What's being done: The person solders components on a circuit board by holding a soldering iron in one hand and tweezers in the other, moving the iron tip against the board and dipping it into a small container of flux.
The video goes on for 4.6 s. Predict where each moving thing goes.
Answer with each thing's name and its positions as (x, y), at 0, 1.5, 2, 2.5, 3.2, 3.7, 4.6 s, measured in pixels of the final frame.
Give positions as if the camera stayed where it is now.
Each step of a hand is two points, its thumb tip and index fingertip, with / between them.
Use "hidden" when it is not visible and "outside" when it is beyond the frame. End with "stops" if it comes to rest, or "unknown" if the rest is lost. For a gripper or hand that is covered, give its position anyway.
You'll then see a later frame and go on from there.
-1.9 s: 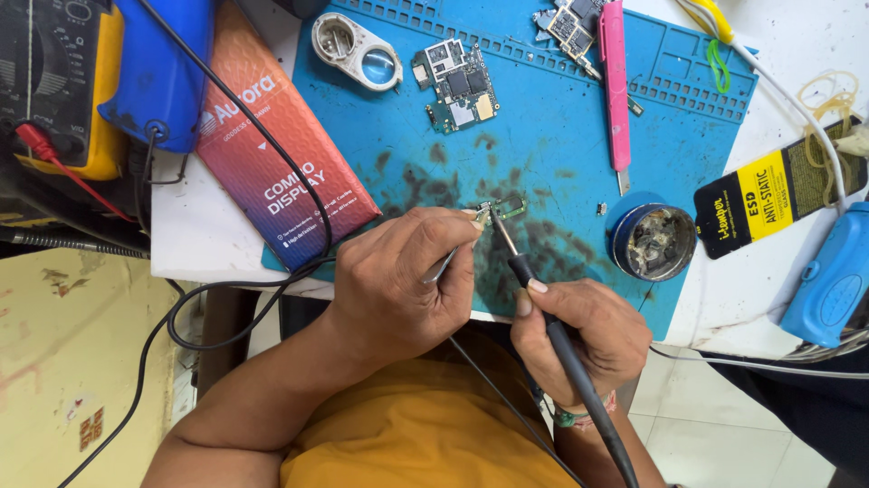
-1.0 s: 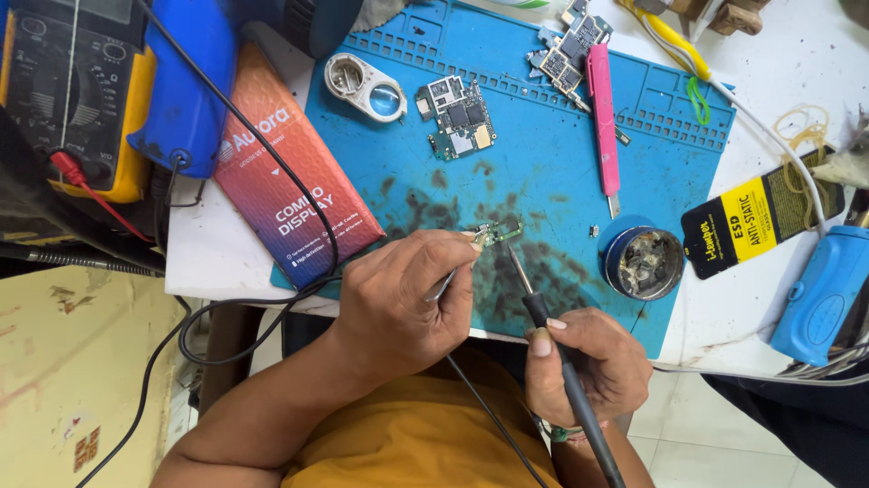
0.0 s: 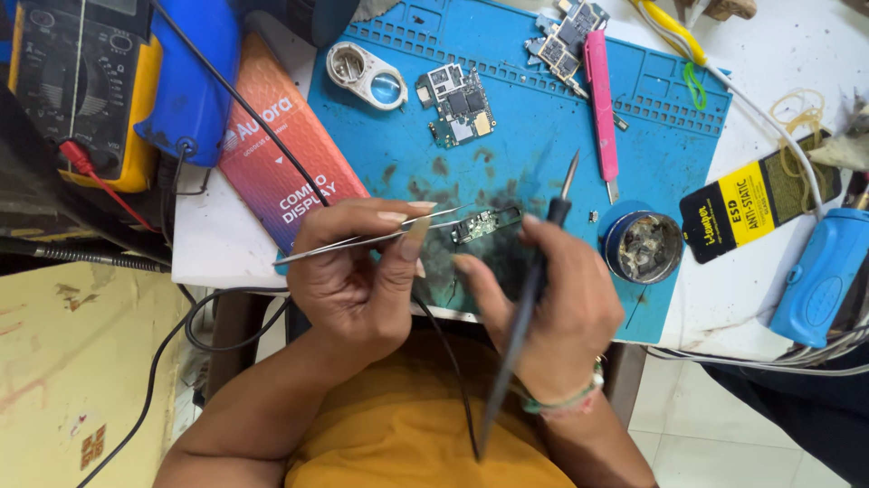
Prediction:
black soldering iron: (527, 298) (606, 368) (658, 304) (654, 301) (652, 303) (617, 350) (540, 348)
metal tweezers: (369, 237) (444, 264) (556, 284) (614, 267) (579, 236) (421, 244) (443, 265)
round blue flux tin: (642, 245) (642, 245) (622, 253) (626, 255) (622, 252) (611, 250) (611, 250)
left hand: (415, 239)/(384, 223) (464, 257)/(461, 241) (577, 282)/(586, 258) (603, 267)/(630, 235) (603, 240)/(611, 227) (453, 238)/(446, 226) (459, 252)/(470, 227)
right hand: (468, 258)/(529, 223) (581, 320)/(607, 308) (583, 273)/(676, 249) (584, 275)/(671, 244) (584, 272)/(671, 251) (600, 338)/(631, 285) (509, 306)/(523, 299)

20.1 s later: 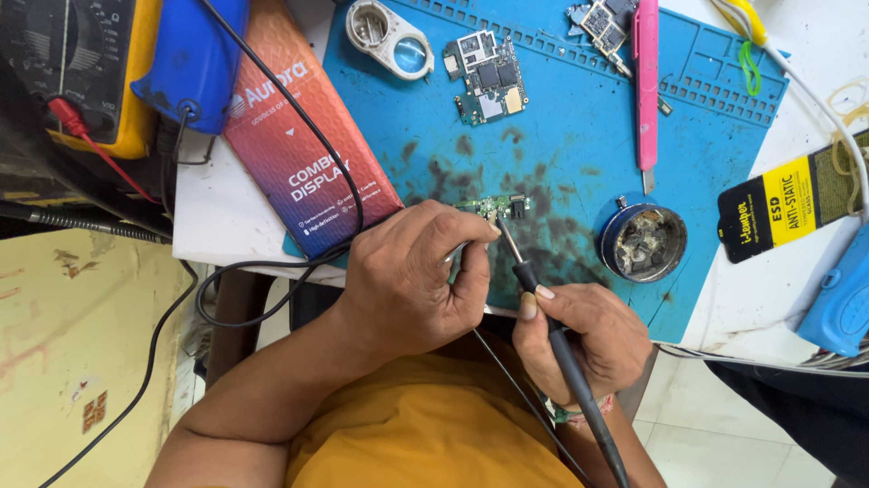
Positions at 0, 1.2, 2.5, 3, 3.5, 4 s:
left hand: (474, 238)/(482, 225) (474, 240)/(483, 226) (479, 234)/(489, 219) (485, 236)/(497, 211) (474, 241)/(486, 224) (475, 242)/(486, 223)

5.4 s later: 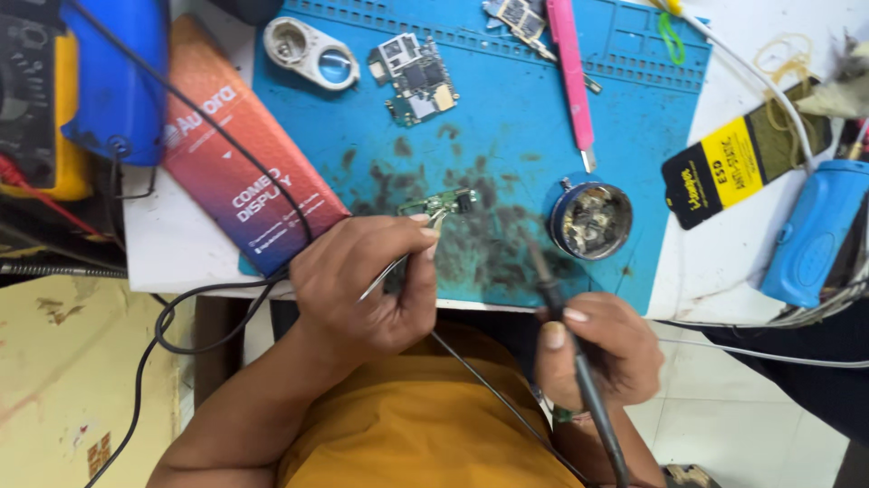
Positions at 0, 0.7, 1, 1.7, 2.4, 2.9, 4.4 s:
black soldering iron: (574, 352) (673, 318) (672, 318) (652, 294) (668, 319) (623, 282) (624, 284)
metal tweezers: (394, 264) (604, 224) (632, 212) (619, 192) (390, 234) (537, 277) (549, 222)
round blue flux tin: (592, 220) (592, 220) (592, 220) (606, 230) (610, 221) (583, 236) (587, 236)
left hand: (425, 239)/(420, 228) (601, 234)/(628, 205) (616, 219)/(635, 194) (618, 207)/(627, 195) (435, 225)/(424, 215) (556, 274)/(566, 253) (577, 227)/(595, 215)
right hand: (561, 317)/(587, 310) (664, 280)/(685, 283) (659, 277)/(683, 281) (613, 249)/(660, 224) (641, 273)/(680, 247) (541, 265)/(645, 220) (548, 262)/(646, 217)

